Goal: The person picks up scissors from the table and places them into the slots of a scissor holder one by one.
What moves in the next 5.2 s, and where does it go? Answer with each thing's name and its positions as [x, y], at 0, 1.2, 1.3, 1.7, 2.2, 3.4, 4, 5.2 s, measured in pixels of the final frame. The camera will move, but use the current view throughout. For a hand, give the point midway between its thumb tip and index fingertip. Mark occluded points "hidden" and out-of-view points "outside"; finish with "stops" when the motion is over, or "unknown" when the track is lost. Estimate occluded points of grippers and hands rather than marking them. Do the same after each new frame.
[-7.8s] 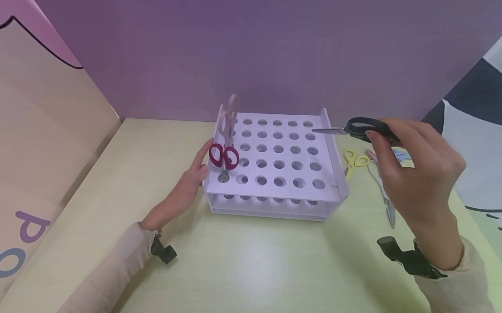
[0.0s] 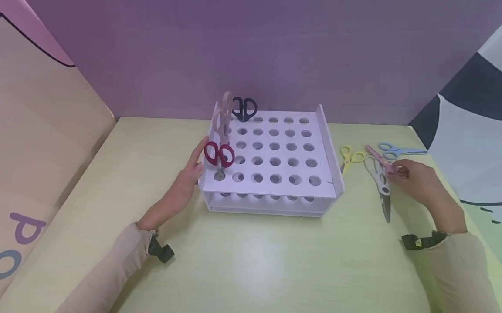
small pink scissors: [384, 163] [387, 167] [386, 166] [388, 164] [392, 155] [397, 153] [400, 151] [358, 156]
right hand: [394, 169] [403, 173] [402, 172] [402, 167] [407, 154] [413, 142] [422, 136] [389, 140]

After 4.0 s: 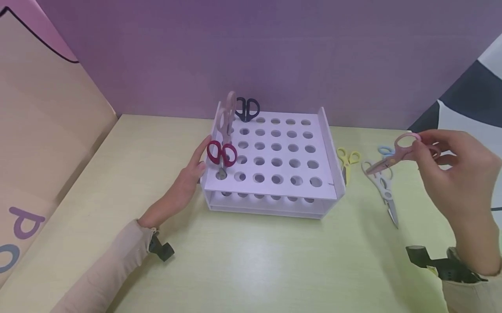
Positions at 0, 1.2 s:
small pink scissors: [400, 155] [358, 159]
right hand: [423, 140] [390, 143]

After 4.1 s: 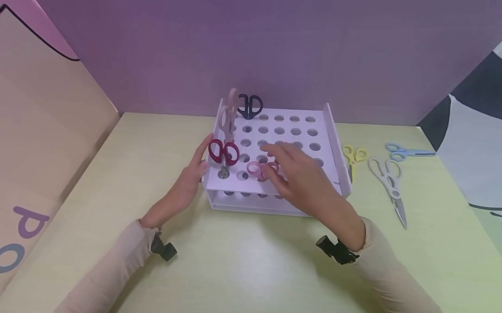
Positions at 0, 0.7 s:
right hand: [272, 160] [294, 152]

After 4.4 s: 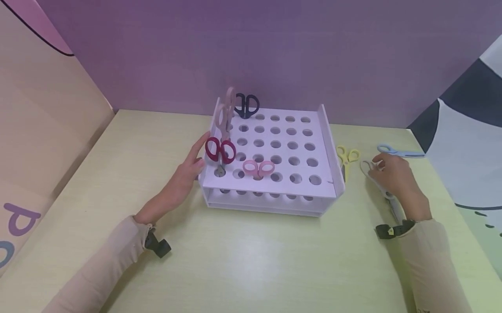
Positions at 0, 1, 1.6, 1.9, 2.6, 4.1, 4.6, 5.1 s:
large white kitchen scissors: [386, 190] [388, 191] [391, 182] [389, 180] [389, 174] [394, 166] [401, 162] [415, 158]
right hand: [377, 165] [375, 169] [378, 157] [379, 155] [391, 144] [396, 132] [402, 127] [410, 120]

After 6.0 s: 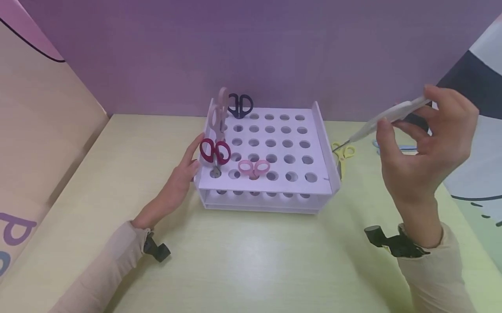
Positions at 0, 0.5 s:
large white kitchen scissors: [372, 126] [349, 119]
right hand: [408, 107] [384, 102]

